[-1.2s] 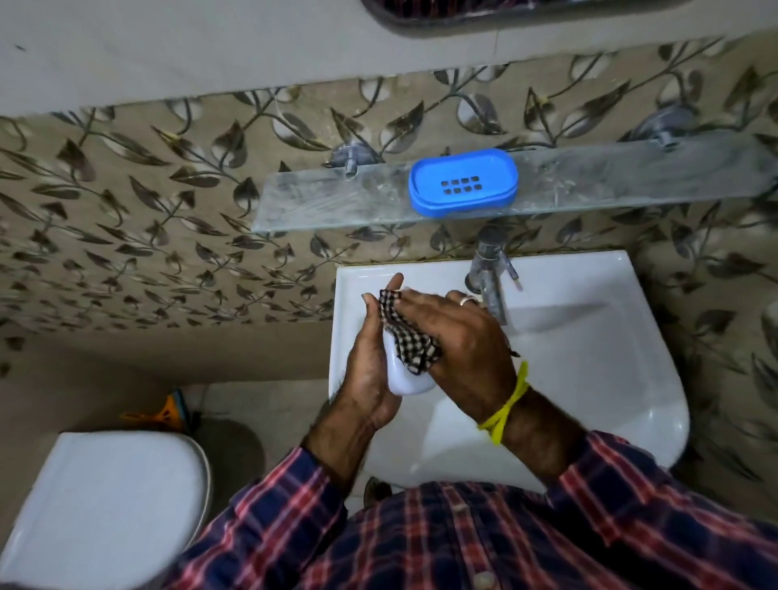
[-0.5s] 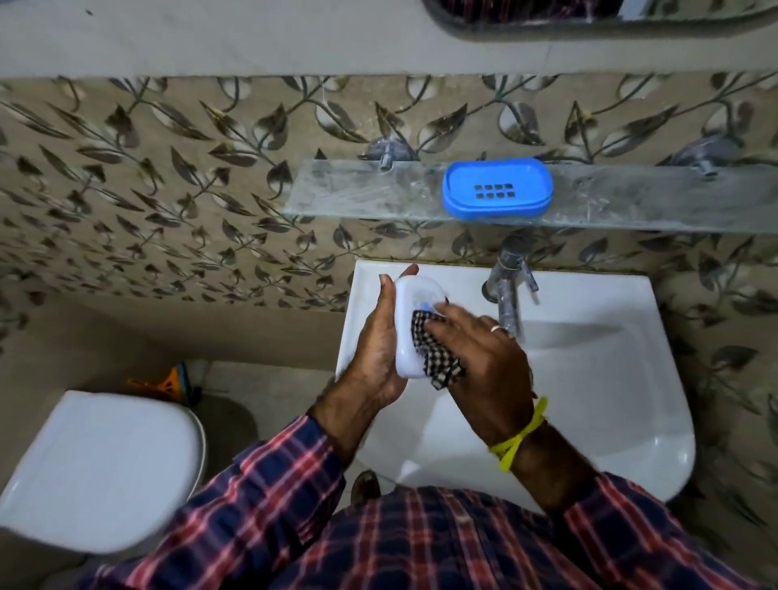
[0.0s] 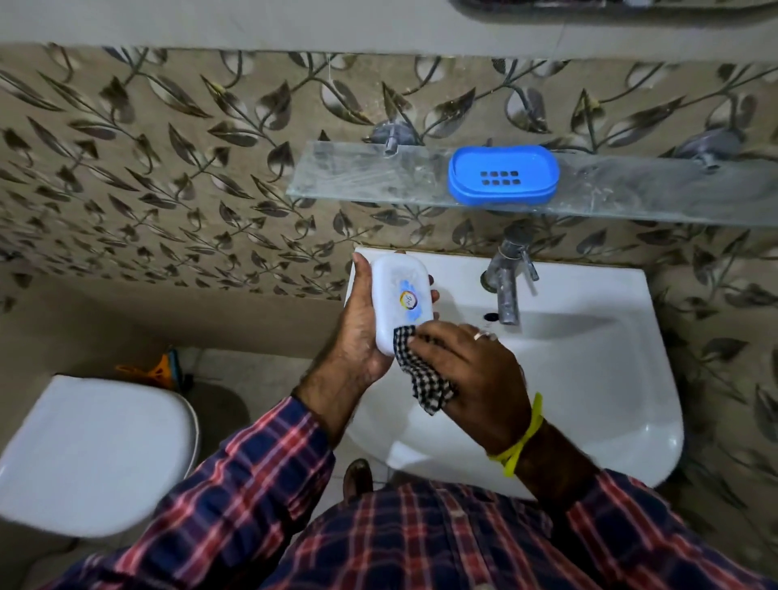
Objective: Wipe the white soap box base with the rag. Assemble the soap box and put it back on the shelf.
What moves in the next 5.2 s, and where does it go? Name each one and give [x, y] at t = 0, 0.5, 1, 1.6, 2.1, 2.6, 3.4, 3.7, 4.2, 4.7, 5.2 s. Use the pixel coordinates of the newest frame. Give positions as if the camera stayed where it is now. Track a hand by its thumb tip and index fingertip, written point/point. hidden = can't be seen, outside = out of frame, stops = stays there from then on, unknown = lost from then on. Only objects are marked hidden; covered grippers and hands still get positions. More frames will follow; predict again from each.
white soap box half with sticker: [402, 304] [406, 333] [404, 344] [401, 325] [404, 326] [405, 325] [390, 334] [366, 326] [320, 312] [380, 298] [426, 262]
black and white checkered rag: [422, 371] [416, 335] [425, 324] [416, 379] [455, 347] [424, 324] [479, 335] [429, 324] [386, 268] [409, 272] [409, 272]
left hand: [372, 255]/[422, 279] [382, 281]/[418, 287] [393, 292]/[414, 301] [380, 276]/[400, 285] [399, 277]/[409, 287] [413, 324]/[419, 290] [374, 297]/[382, 300] [344, 303]/[354, 303] [322, 282]/[350, 293] [405, 303]/[373, 264] [450, 295]/[411, 215]
right hand: [424, 359]/[414, 338] [430, 328]/[415, 301] [434, 318]/[416, 290] [424, 366]/[405, 343] [440, 343]/[439, 304] [425, 312]/[408, 293] [486, 316]/[493, 314] [444, 296]/[450, 311] [421, 261]/[430, 272] [438, 286]/[440, 282] [521, 201]/[550, 149]

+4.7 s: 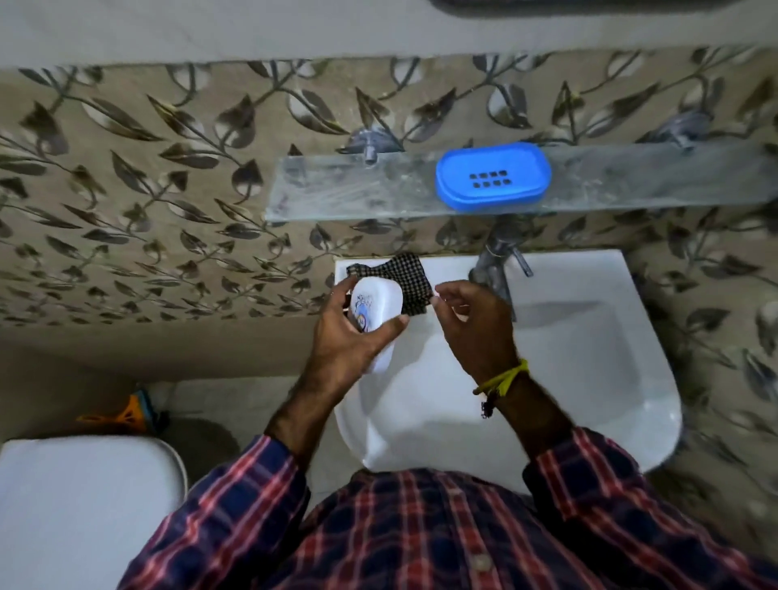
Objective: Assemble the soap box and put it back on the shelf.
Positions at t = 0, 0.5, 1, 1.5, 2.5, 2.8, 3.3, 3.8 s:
white soap box half with sticker: [376, 316] [429, 278] [424, 186] [514, 253] [492, 302] [510, 257] [543, 150] [530, 161]
blue slotted soap box half: [492, 175] [492, 175] [529, 166] [532, 269] [514, 312] [535, 283] [545, 194] [527, 197]
left hand: [404, 319]/[363, 281] [458, 310]/[407, 231] [454, 193]/[398, 118] [534, 220]/[520, 176] [505, 264]/[488, 227] [545, 282]/[478, 207] [542, 200]/[492, 82] [504, 215]/[467, 100]
right hand: [435, 297]/[436, 292] [514, 202]/[536, 145] [552, 173]/[569, 117] [558, 212]/[537, 184] [512, 252]/[493, 230] [551, 218]/[533, 209] [562, 189]/[587, 145] [548, 207]/[587, 150]

